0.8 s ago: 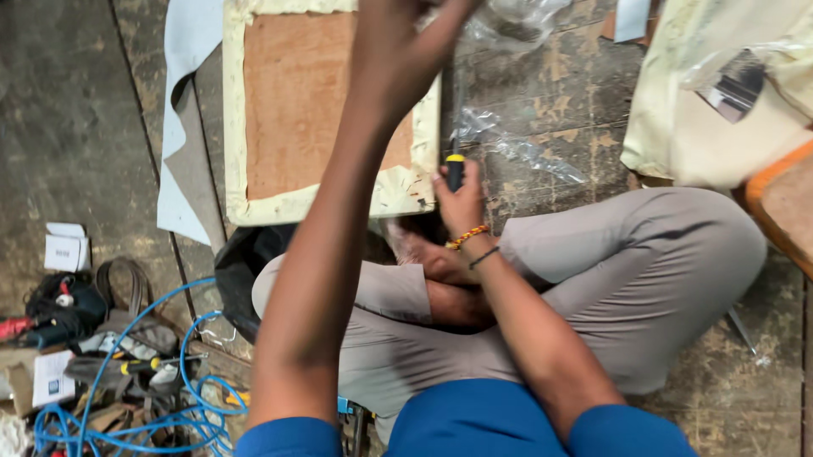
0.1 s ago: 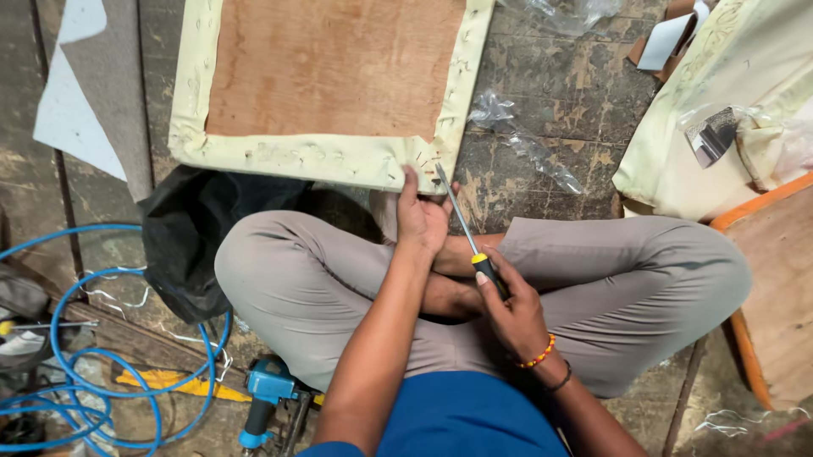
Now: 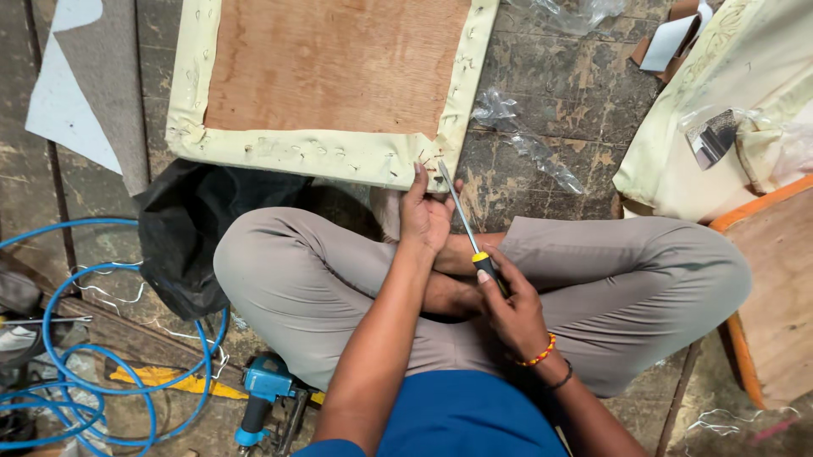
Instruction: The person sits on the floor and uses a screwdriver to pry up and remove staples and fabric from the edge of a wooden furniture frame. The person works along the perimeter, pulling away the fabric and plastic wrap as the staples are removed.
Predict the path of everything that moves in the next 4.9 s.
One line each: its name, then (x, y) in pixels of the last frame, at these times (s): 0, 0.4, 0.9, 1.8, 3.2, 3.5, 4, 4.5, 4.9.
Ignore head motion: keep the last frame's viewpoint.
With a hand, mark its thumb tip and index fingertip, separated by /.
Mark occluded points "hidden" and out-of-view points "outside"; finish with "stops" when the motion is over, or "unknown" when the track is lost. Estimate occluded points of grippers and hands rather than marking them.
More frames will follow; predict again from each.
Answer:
screwdriver with black and yellow handle: (476, 246) (481, 242) (485, 237) (484, 239) (479, 225) (470, 225) (471, 224) (481, 245) (489, 243)
left hand: (415, 164)/(422, 153) (408, 169)/(424, 159) (410, 168)/(428, 157) (431, 167)/(437, 158) (432, 156)/(440, 150) (428, 153)/(441, 148) (427, 153)/(441, 148) (433, 161)/(440, 152) (437, 164)/(436, 152)
right hand: (482, 278)/(483, 248) (486, 267)/(482, 240) (490, 263)/(492, 231) (494, 255)/(484, 238) (495, 242)/(483, 232) (494, 237)/(465, 228) (495, 235)/(464, 227) (491, 269)/(483, 243) (507, 261)/(494, 240)

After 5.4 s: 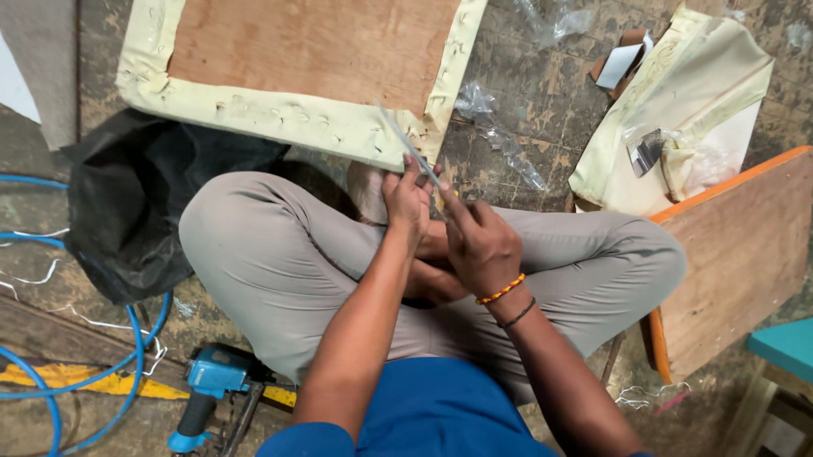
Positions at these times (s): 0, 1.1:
screwdriver with black and yellow handle: (436, 183) (476, 176)
left hand: (411, 155)/(409, 143) (385, 164)/(391, 152)
right hand: (453, 221)/(446, 191) (489, 184)/(473, 168)

